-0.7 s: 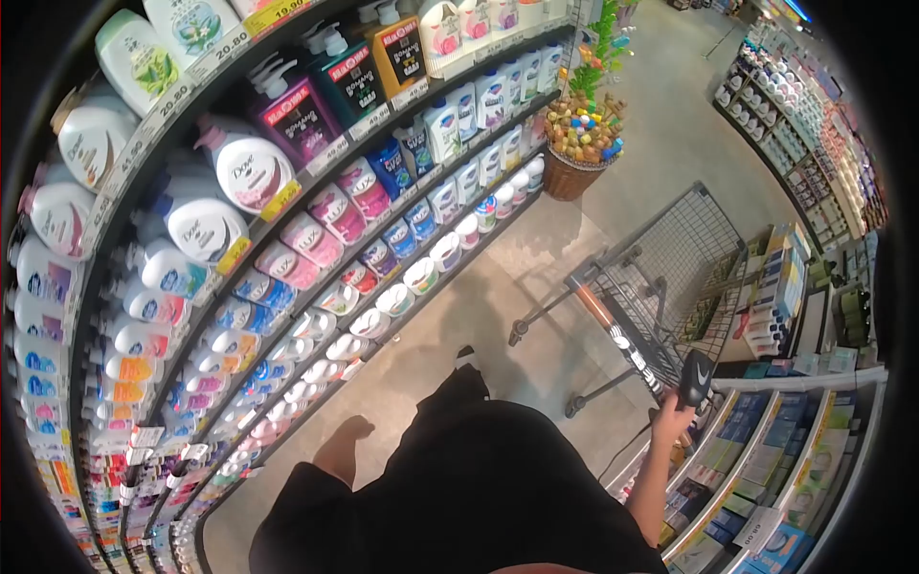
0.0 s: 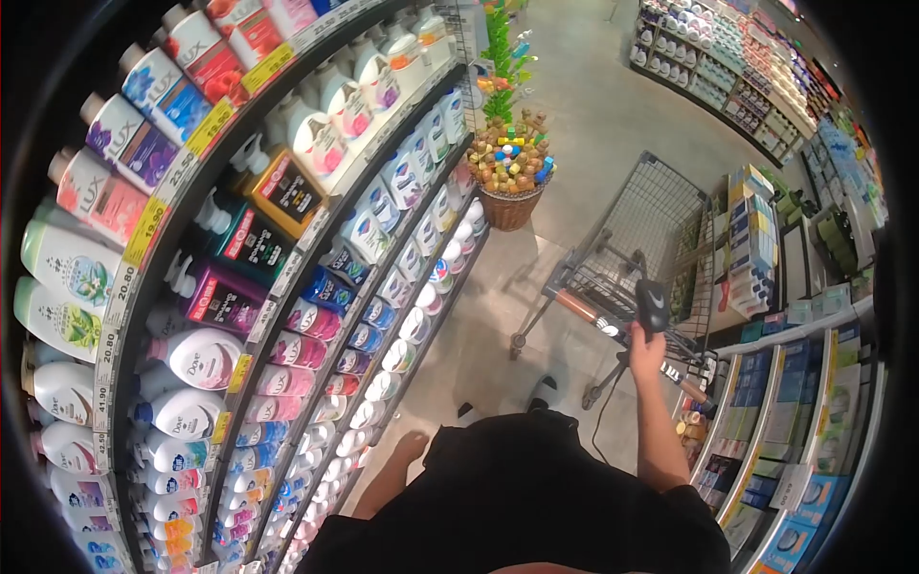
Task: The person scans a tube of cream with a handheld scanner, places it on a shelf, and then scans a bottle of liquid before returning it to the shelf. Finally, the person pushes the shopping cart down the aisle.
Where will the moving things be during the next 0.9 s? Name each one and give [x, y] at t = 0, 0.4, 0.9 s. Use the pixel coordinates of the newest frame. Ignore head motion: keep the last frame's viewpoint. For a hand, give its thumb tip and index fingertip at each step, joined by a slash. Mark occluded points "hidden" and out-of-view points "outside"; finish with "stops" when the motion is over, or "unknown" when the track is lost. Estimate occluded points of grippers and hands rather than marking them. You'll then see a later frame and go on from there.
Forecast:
black handheld barcode scanner: [650, 306] [651, 268] [683, 258]
metal shopping cart: [646, 258] [638, 241] [655, 232]
left hand: [428, 440]/[427, 437] [460, 426]/[453, 420] [483, 393]/[474, 390]
right hand: [637, 325]/[634, 325] [644, 285]/[644, 286] [674, 272]/[673, 275]

